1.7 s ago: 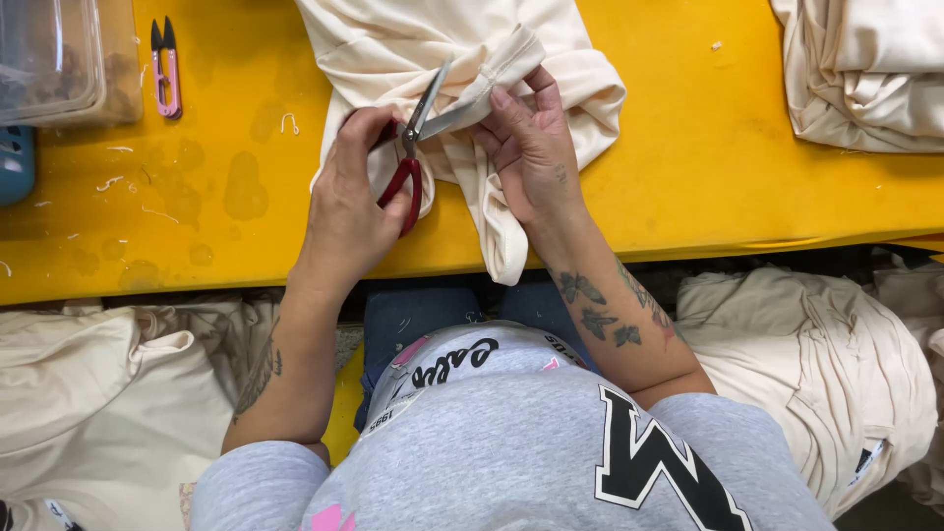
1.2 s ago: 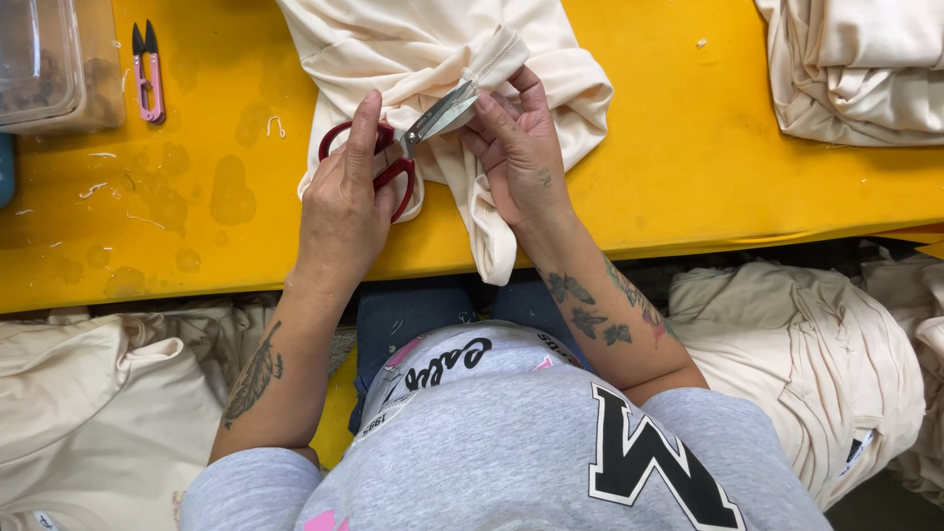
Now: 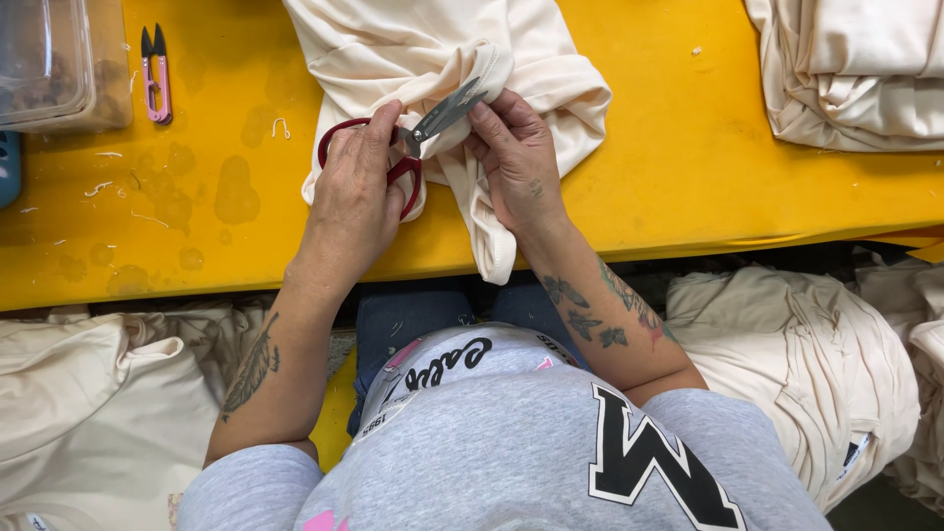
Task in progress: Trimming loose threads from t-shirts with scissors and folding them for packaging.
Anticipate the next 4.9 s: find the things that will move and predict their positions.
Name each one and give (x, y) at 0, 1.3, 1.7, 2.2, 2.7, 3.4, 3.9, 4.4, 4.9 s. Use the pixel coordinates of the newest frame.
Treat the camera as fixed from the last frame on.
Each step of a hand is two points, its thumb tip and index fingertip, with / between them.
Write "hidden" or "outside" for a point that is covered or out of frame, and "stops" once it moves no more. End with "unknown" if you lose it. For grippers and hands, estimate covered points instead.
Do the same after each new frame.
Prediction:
red-handled scissors: (410, 143) (150, 221) (150, 221) (150, 221) (150, 221) (150, 221) (204, 125) (228, 119) (318, 1)
cream t-shirt: (447, 81) (578, 125) (473, 102) (501, 43) (520, 69) (586, 105) (582, 102) stops
left hand: (382, 191)/(393, 106) (271, 108)/(250, 76) (348, 0)/outside outside outside outside (218, 127)/(193, 107) (240, 158)/(224, 141) (302, 75)/(303, 9)
right hand: (476, 108)/(470, 89) (865, 59)/(873, 34) outside outside unknown

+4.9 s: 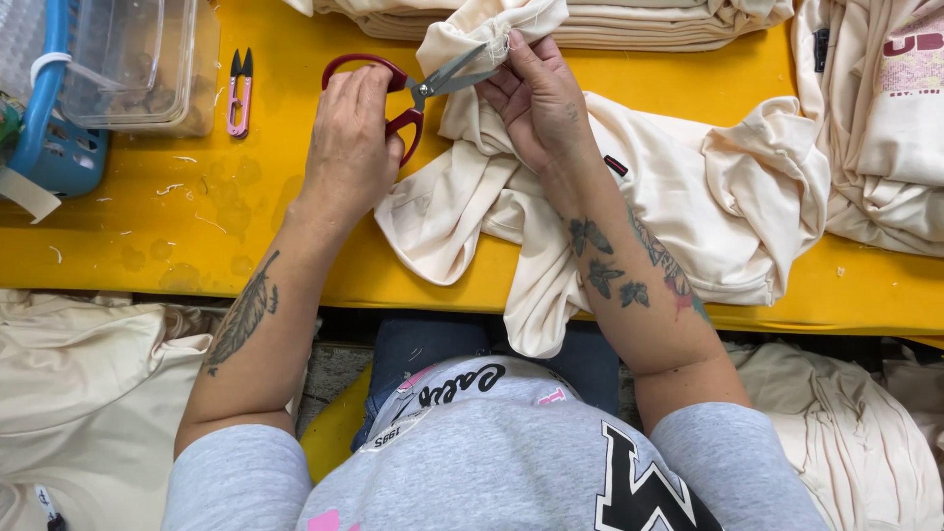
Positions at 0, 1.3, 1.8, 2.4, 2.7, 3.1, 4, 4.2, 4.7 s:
red-handled scissors: (415, 91) (406, 77) (392, 85) (402, 86) (406, 84) (408, 83) (420, 91) (422, 111) (416, 91)
left hand: (379, 135)/(393, 84) (370, 122)/(379, 79) (354, 128)/(358, 71) (365, 132)/(374, 80) (365, 127)/(378, 75) (365, 126)/(377, 73) (393, 136)/(397, 92) (417, 156)/(430, 129) (385, 141)/(394, 89)
right hand: (512, 37)/(508, 21) (492, 49)/(486, 29) (496, 46)/(490, 27) (490, 54)/(492, 24) (493, 52)/(494, 21) (488, 56)/(491, 22) (484, 56)/(485, 29) (482, 58)/(484, 30) (476, 62)/(481, 32)

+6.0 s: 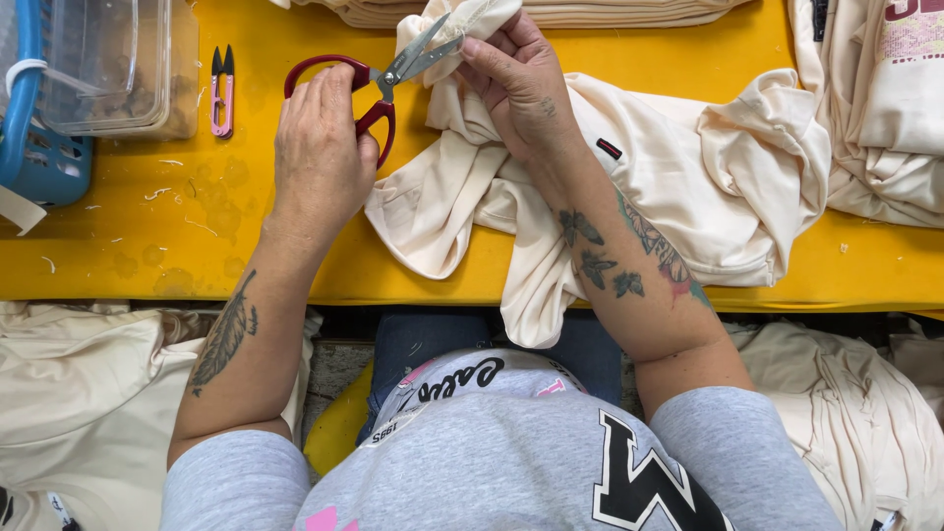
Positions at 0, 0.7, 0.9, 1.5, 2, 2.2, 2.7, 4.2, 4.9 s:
left hand: (353, 136)/(351, 78) (359, 152)/(356, 96) (360, 148)/(357, 93) (357, 132)/(361, 78) (347, 139)/(334, 72) (353, 145)/(337, 79) (355, 121)/(346, 58) (329, 133)/(331, 73) (332, 120)/(337, 61)
right hand: (465, 45)/(474, 5) (466, 40)/(472, 6) (463, 43)/(471, 5) (457, 54)/(458, 23) (470, 33)/(458, 13) (472, 30)/(462, 13) (468, 35)/(463, 19) (467, 38)/(478, 13) (463, 39)/(479, 9)

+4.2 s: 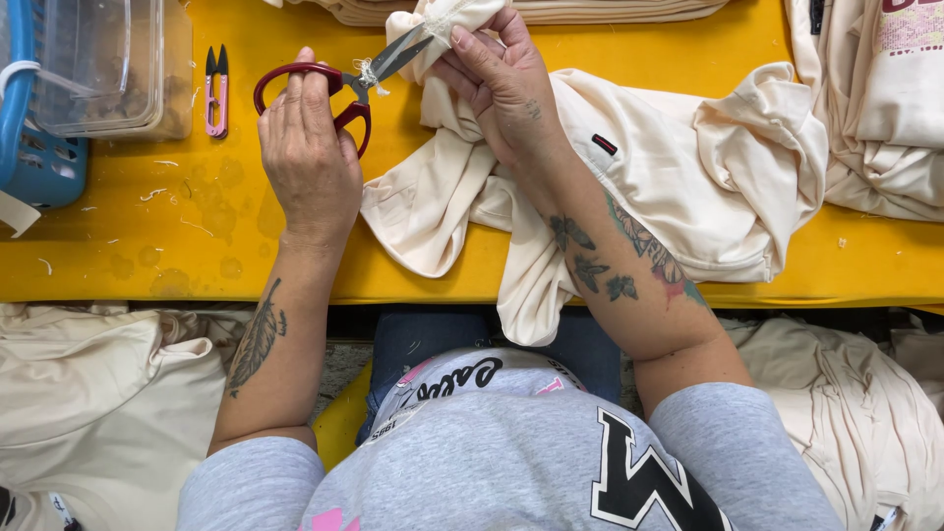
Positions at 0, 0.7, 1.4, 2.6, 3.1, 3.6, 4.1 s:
red-handled scissors: (360, 84) (370, 75) (355, 68) (361, 82) (365, 105) (367, 101) (362, 96)
left hand: (322, 133)/(322, 73) (325, 120)/(327, 61) (337, 124)/(321, 63) (341, 131)/(331, 76) (333, 153)/(327, 89) (328, 141)/(330, 90) (334, 150)/(325, 85)
right hand: (458, 36)/(469, 11) (454, 37)/(470, 7) (464, 31)/(467, 13) (467, 31)/(468, 19) (441, 49)/(450, 13) (447, 44)/(451, 19) (454, 40)/(449, 17)

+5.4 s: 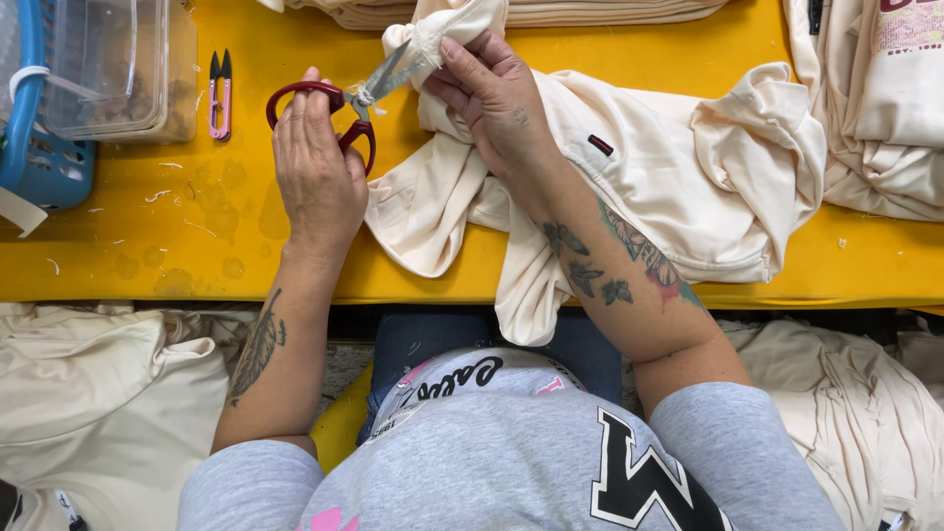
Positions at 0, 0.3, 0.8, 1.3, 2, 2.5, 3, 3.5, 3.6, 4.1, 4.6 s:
red-handled scissors: (358, 100) (355, 98) (359, 86) (354, 85) (359, 87) (351, 87) (369, 99) (371, 101) (371, 103) (370, 104) (389, 89)
left hand: (335, 154)/(324, 88) (324, 150)/(318, 89) (329, 136)/(319, 77) (330, 136)/(321, 85) (327, 133)/(319, 81) (336, 143)/(323, 86) (346, 153)/(338, 96) (345, 156)/(342, 103) (345, 157)/(345, 107) (359, 155)/(353, 112) (394, 117)/(369, 81)
right hand: (446, 47)/(442, 31) (441, 50)/(443, 30) (429, 60)/(434, 34) (433, 58)/(439, 28) (428, 61)/(430, 30) (450, 50)/(455, 23) (450, 49)/(456, 13) (447, 51)/(455, 13) (447, 51)/(455, 14) (449, 49)/(458, 10) (442, 49)/(440, 40)

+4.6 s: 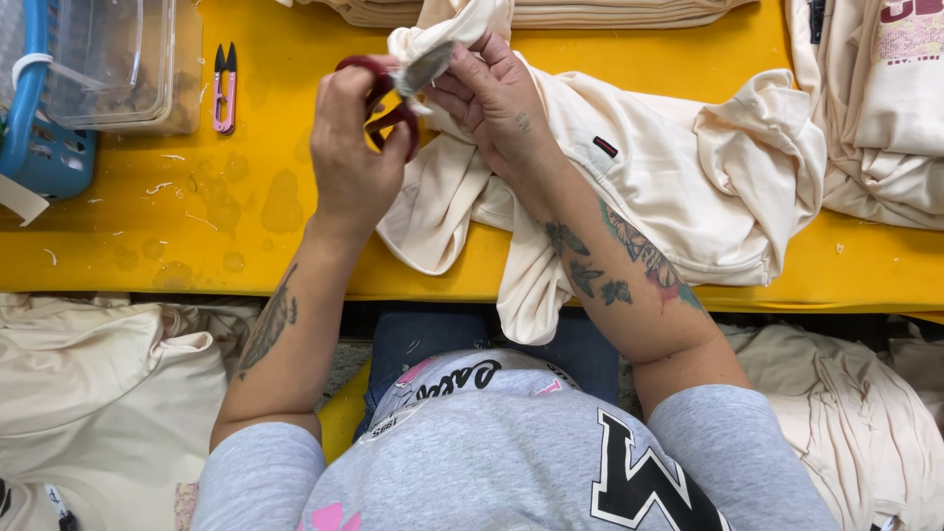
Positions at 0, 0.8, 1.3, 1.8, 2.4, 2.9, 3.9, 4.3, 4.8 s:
red-handled scissors: (400, 86) (348, 92) (364, 89) (363, 97) (361, 92) (358, 91) (355, 88) (358, 89) (364, 93)
left hand: (403, 113)/(380, 77) (315, 139)/(309, 73) (336, 134)/(331, 85) (333, 147)/(330, 84) (334, 142)/(331, 85) (325, 141)/(320, 79) (324, 139)/(321, 81) (330, 139)/(329, 85) (330, 147)/(332, 85)
right hand: (452, 48)/(450, 39) (457, 44)/(450, 27) (452, 46)/(453, 25) (464, 41)/(458, 18) (463, 39)/(457, 19) (445, 54)/(454, 21) (443, 56)/(455, 27) (442, 58)/(458, 23) (442, 64)/(459, 25)

